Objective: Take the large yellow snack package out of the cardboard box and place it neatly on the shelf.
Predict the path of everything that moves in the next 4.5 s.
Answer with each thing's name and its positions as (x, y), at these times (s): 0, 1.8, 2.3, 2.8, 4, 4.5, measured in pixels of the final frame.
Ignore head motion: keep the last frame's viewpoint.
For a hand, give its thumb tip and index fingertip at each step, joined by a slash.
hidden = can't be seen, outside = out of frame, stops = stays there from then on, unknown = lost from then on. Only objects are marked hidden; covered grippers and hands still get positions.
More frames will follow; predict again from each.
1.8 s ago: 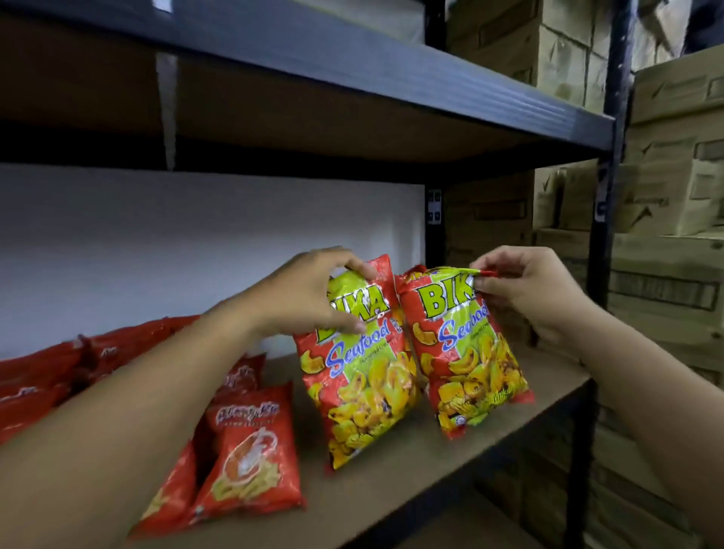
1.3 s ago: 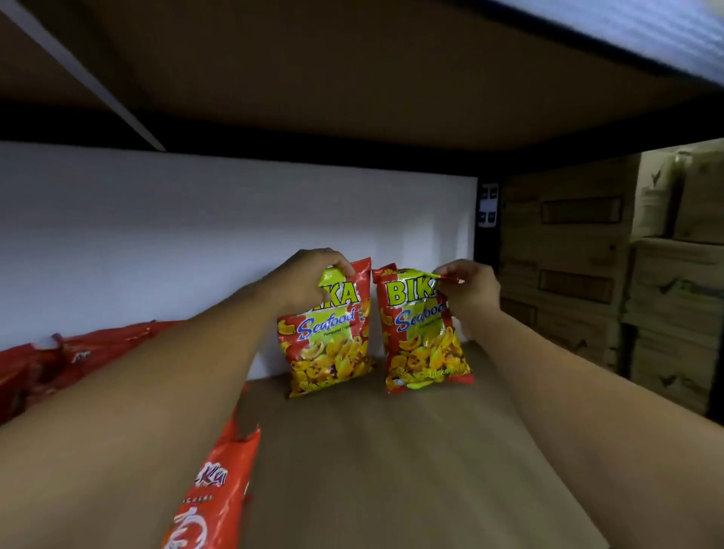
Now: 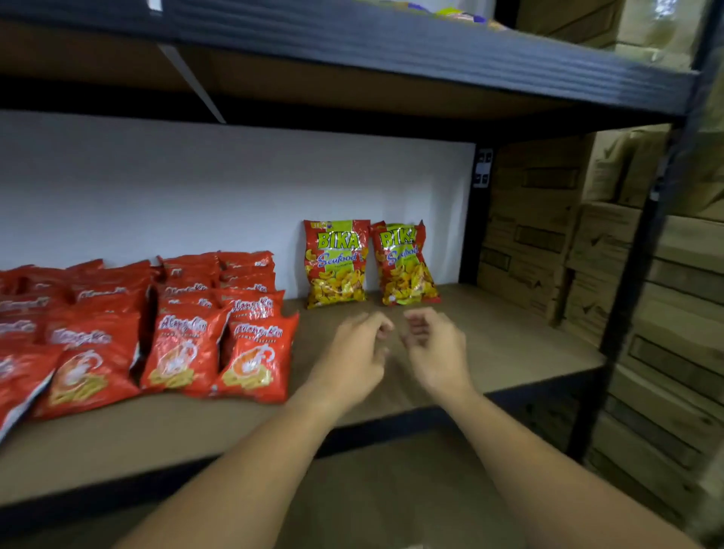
yellow and red BIKA Seafood snack bag: hidden outside outside (378, 403) (336, 281) (341, 275)
yellow and red BIKA Seafood snack bag: hidden outside outside (508, 424) (408, 276) (413, 275)
left hand: (383, 349)/(394, 334) outside outside (450, 458)/(379, 349) (364, 290)/(333, 257) (374, 314)/(352, 271)
right hand: (408, 337)/(403, 319) outside outside (494, 482)/(537, 365) (398, 302)/(412, 245) (404, 317)/(429, 259)

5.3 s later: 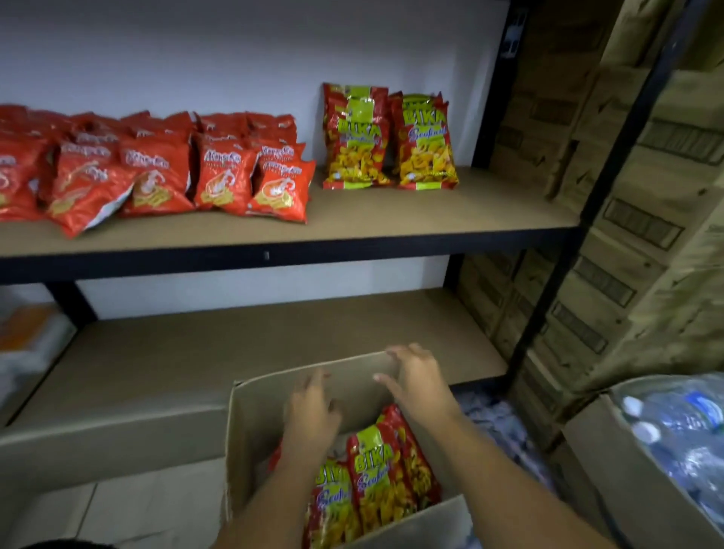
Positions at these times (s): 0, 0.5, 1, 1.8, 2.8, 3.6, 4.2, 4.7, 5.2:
yellow and red BIKA Seafood snack bag: (331, 504) (331, 504) (330, 501) (316, 456) (393, 186) (370, 152) (367, 136) stops
yellow and red BIKA Seafood snack bag: (379, 478) (379, 478) (372, 478) (382, 437) (489, 165) (432, 150) (441, 104) stops
yellow and red BIKA Seafood snack bag: hidden (276, 479) (276, 479) (276, 479) (276, 479) (276, 479) (276, 479) (276, 479) (290, 487)
yellow and red BIKA Seafood snack bag: (412, 455) (412, 455) (412, 455) (412, 455) (412, 455) (412, 455) (412, 455) (412, 455) (391, 458)
left hand: (337, 402)/(332, 373) outside/(375, 535) (328, 527)/(315, 453) (344, 491)/(296, 412) (421, 238)/(380, 123) (388, 182)/(361, 110) (394, 211)/(374, 156) (332, 417)/(326, 385) (329, 495)/(295, 450)

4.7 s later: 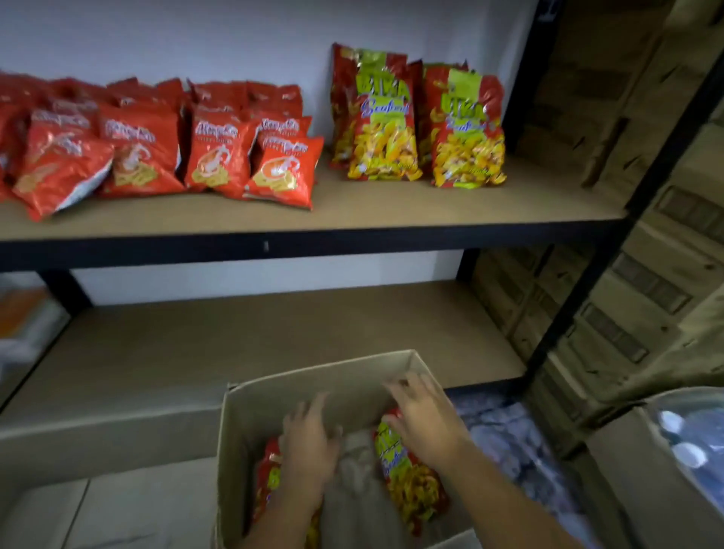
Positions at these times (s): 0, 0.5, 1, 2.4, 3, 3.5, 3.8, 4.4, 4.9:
yellow and red BIKA Seafood snack bag: (271, 484) (290, 493) (306, 497) (423, 151) (392, 132) (394, 120) (393, 124) (397, 120) (407, 116)
yellow and red BIKA Seafood snack bag: (409, 475) (399, 462) (379, 480) (518, 175) (481, 148) (480, 147) (481, 146) (481, 146) (469, 146)
left hand: (338, 425)/(332, 389) (332, 502)/(297, 452) (343, 517)/(309, 462) (462, 195)/(420, 82) (422, 155)/(397, 93) (423, 160)/(406, 102) (425, 176)/(415, 112) (435, 151)/(429, 99) (512, 115)/(492, 69)
right hand: (382, 414)/(381, 378) (365, 492)/(368, 426) (343, 489)/(363, 436) (477, 191)/(540, 104) (455, 131)/(484, 97) (454, 155)/(492, 107) (455, 155)/(488, 111) (453, 170)/(492, 105) (438, 176)/(491, 113)

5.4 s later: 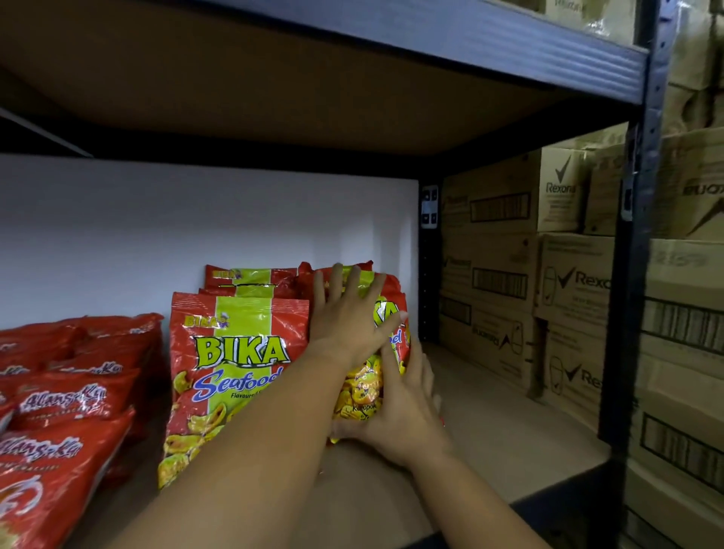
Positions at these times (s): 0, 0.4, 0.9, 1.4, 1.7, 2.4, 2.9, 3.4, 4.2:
yellow and red BIKA Seafood snack bag: (235, 385) (235, 385) (235, 385) (242, 374) (248, 366) (257, 364) (276, 367) stops
left hand: (403, 311)/(382, 270) (397, 316)/(382, 281) (321, 308)/(314, 265) (264, 360)/(248, 306) (266, 347)/(247, 300) (254, 361)/(231, 318) (212, 349)/(202, 291) outside outside
right hand: (321, 427)/(389, 324) (328, 425)/(414, 331) (303, 425)/(391, 332) (162, 497)/(276, 355) (189, 469)/(278, 346) (201, 473)/(297, 341) (192, 467)/(263, 369) outside/(14, 404) outside/(15, 371)

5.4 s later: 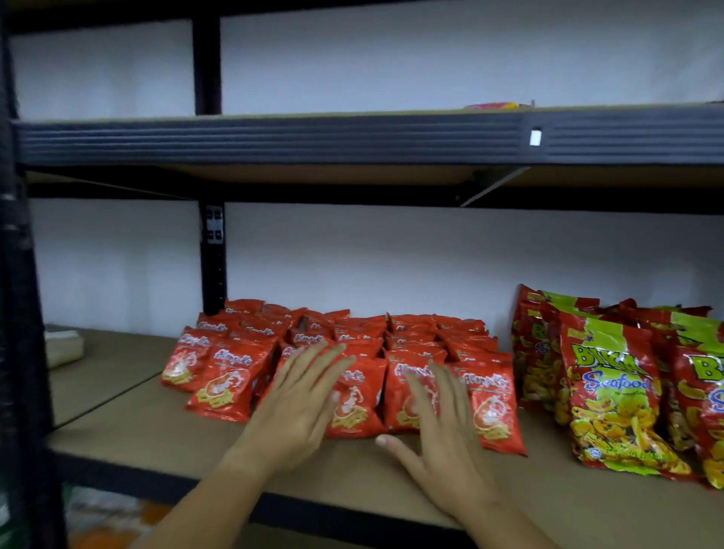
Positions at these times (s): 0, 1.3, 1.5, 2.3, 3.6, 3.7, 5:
red prawn cracker bag: (283, 391) (296, 387) (299, 385) (285, 386) stops
left hand: (339, 390)/(351, 353) (301, 369)/(300, 335) (300, 367)/(302, 352) (253, 375)/(242, 334) (197, 368)/(196, 328) (194, 369)/(189, 329) (91, 0)/(101, 6)
right hand: (381, 432)/(407, 368) (322, 393)/(337, 347) (325, 397)/(336, 348) (303, 398)/(320, 354) (191, 384)/(207, 335) (189, 393)/(209, 338) outside/(129, 2)

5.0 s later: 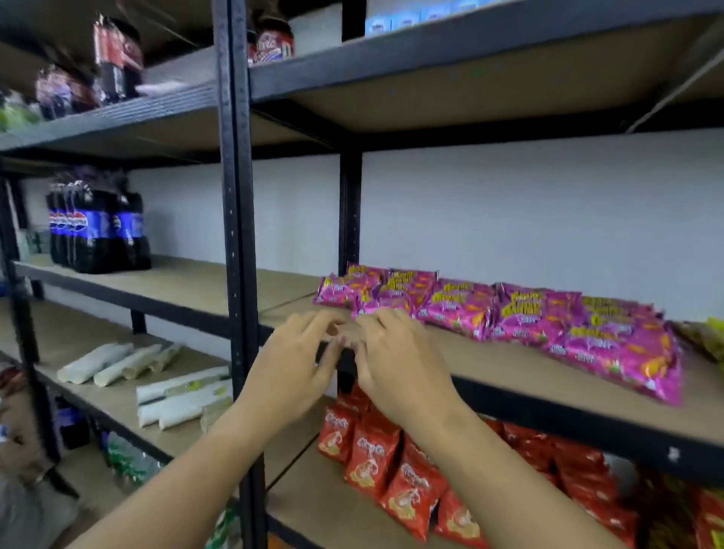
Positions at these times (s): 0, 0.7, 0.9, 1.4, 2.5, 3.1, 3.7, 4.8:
left hand: (340, 338)/(341, 328) (333, 282)/(344, 265) (336, 284)/(341, 262) (327, 311)/(359, 274) (366, 294)/(353, 277) (367, 292)/(354, 280) (365, 290)/(350, 275) (367, 291)/(355, 274)
right hand: (358, 341)/(358, 330) (376, 333)/(382, 301) (362, 305)/(375, 300) (389, 344)/(387, 308) (362, 279)/(361, 255) (357, 271)/(358, 252) (354, 272)/(357, 269) (360, 270)/(364, 259)

